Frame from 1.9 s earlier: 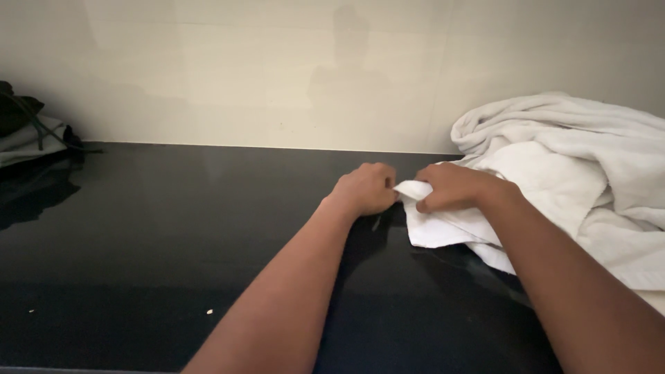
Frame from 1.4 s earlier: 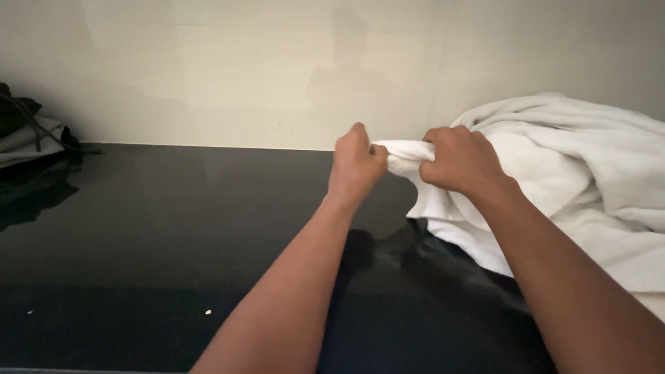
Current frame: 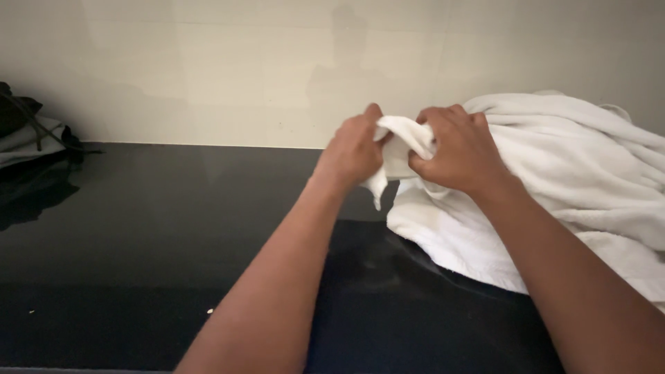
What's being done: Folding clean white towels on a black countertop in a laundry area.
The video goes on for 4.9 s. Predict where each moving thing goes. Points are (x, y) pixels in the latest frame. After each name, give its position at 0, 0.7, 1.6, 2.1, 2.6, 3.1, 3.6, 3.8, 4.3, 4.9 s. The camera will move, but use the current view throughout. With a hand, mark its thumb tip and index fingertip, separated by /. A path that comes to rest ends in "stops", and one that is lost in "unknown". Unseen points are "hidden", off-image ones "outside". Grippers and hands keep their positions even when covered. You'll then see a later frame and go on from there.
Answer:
white towel: (473, 213) (454, 210) (418, 185) (419, 206) (415, 203) (396, 182) (379, 193) (374, 187) (308, 170) (299, 181)
left hand: (385, 135)/(377, 124) (398, 167)/(408, 129) (218, 120)/(236, 121) (360, 157)/(369, 137) (387, 195)/(375, 163) (256, 156)/(239, 142) (373, 205)/(360, 151) (360, 187)/(350, 165) (246, 156)/(231, 137) (360, 208)/(360, 159)
right hand: (414, 159)/(420, 125) (412, 153)/(413, 142) (432, 162)/(436, 130) (444, 172)/(435, 156) (447, 171)/(440, 151) (482, 162)/(481, 142) (404, 175)/(413, 143) (394, 216)/(404, 155) (450, 190)/(474, 149) (439, 187)/(459, 166)

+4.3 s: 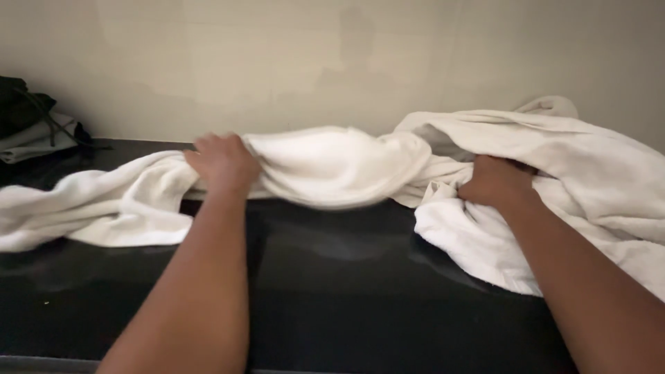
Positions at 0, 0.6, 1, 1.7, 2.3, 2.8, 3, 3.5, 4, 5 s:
white towel: (312, 171) (302, 183) (306, 172) (291, 182) (274, 183) (273, 177) (271, 181) (274, 185) stops
heap of white towels: (587, 166) (587, 166) (587, 166) (587, 166) (587, 166) (558, 166) (558, 166) (582, 159) (591, 166) (591, 166)
left hand: (250, 157)/(235, 137) (365, 211)/(364, 161) (286, 155)/(284, 143) (380, 191)/(375, 167) (351, 161)/(327, 131) (368, 179)/(354, 136) (368, 182)/(361, 139) (366, 188)/(362, 143) (371, 188)/(363, 143) (372, 194)/(364, 145)
right hand: (456, 193)/(480, 152) (445, 190)/(465, 169) (435, 208)/(453, 172) (401, 188)/(411, 173) (412, 184)/(430, 178) (420, 187)/(413, 196) (451, 185)/(453, 184) (572, 200)/(573, 185) (518, 217)/(518, 209) (397, 209)/(406, 216)

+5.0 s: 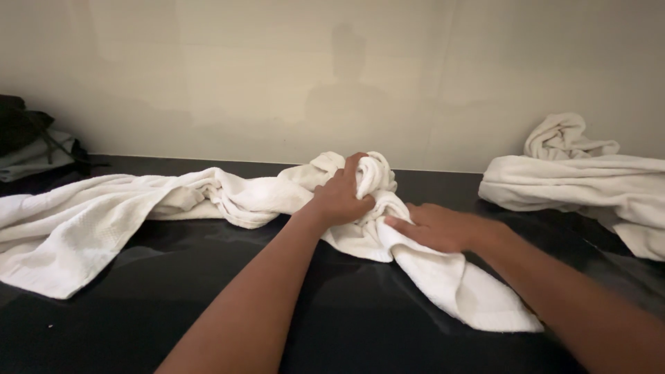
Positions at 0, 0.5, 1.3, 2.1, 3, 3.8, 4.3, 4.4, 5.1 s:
white towel: (275, 195) (269, 198) (277, 200) (281, 201) (308, 199) (335, 203) (363, 205) (364, 199) (362, 210)
heap of white towels: (587, 182) (601, 182) (600, 191) (577, 196) stops
left hand: (370, 202)/(362, 154) (366, 199)/(356, 153) (371, 202)/(360, 156) (344, 188)/(339, 170) (254, 204)/(252, 162) (289, 205)/(288, 178) (346, 224)/(355, 196) (336, 204)/(345, 187) (367, 223)/(348, 200)
right hand: (394, 218)/(403, 224) (634, 219)/(663, 199) (647, 163)/(647, 153) (436, 206)/(435, 173) (418, 217)/(415, 202) (451, 188)/(459, 184) (458, 149)/(456, 170) (454, 164)/(462, 181) (401, 242)/(376, 195)

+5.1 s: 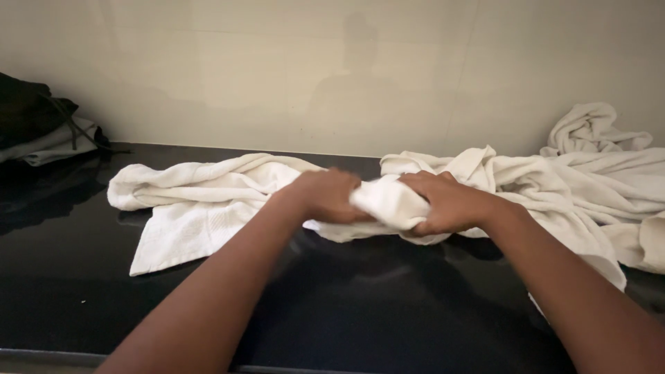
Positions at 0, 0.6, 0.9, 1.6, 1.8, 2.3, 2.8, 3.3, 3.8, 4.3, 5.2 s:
white towel: (374, 199) (357, 178) (356, 199) (362, 190) (380, 194) (368, 197) (373, 199) (358, 195) (363, 179) (352, 191) (349, 184)
left hand: (380, 212)/(359, 189) (300, 196)/(297, 162) (284, 168)/(284, 142) (340, 213)/(350, 165) (375, 250)/(381, 177) (338, 212)/(342, 196) (333, 209)/(338, 185) (337, 211)/(343, 176) (346, 185)/(358, 157) (325, 197)/(328, 191) (326, 171)/(339, 156)
right hand: (413, 232)/(388, 185) (429, 173)/(437, 166) (424, 249)/(407, 206) (432, 147)/(436, 153) (425, 154)/(428, 179) (470, 244)/(455, 174) (491, 225)/(462, 196) (474, 203)/(473, 163) (510, 152)/(511, 144) (501, 194)/(507, 193) (498, 176)/(509, 171)

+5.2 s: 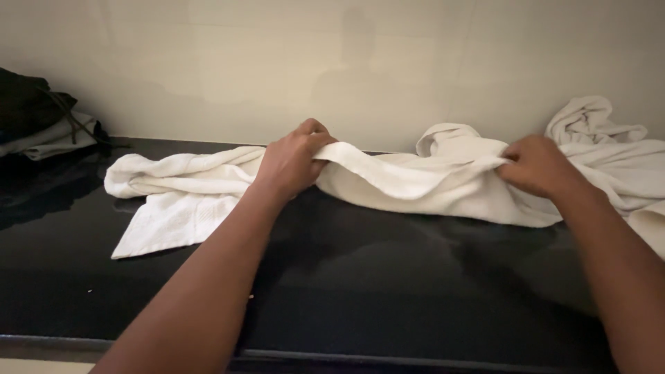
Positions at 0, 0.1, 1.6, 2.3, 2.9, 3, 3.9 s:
white towel: (348, 175) (349, 182) (322, 188) (337, 181) (364, 182) (365, 188) (351, 174)
left hand: (324, 161)/(337, 146) (351, 176)/(338, 169) (305, 193)/(279, 190) (336, 197)/(320, 192) (293, 201)/(283, 165) (269, 188)/(267, 165) (281, 190)/(285, 181)
right hand: (498, 165)/(509, 160) (472, 178)/(465, 176) unknown

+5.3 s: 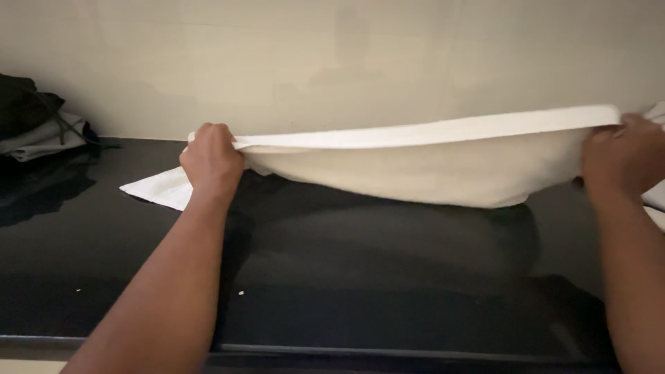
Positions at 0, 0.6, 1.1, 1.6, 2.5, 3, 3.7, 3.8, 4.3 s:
white towel: (379, 161) (366, 179) (378, 181) (375, 187) (332, 175) (343, 170) (346, 179) (351, 182) (355, 178)
left hand: (231, 150)/(231, 144) (286, 195)/(268, 172) (260, 194)/(248, 174) (286, 200)/(277, 163) (243, 182)/(242, 169) (354, 211)/(348, 189) (327, 195)/(325, 186) (325, 200)/(326, 193) (344, 204)/(343, 201)
right hand: (612, 134)/(615, 132) (494, 186)/(527, 192) (578, 157)/(601, 159) (605, 159)/(629, 154) (502, 178)/(526, 184) (559, 133)/(555, 130) (564, 148)/(555, 144) (555, 145)/(543, 144) (581, 105)/(558, 95)

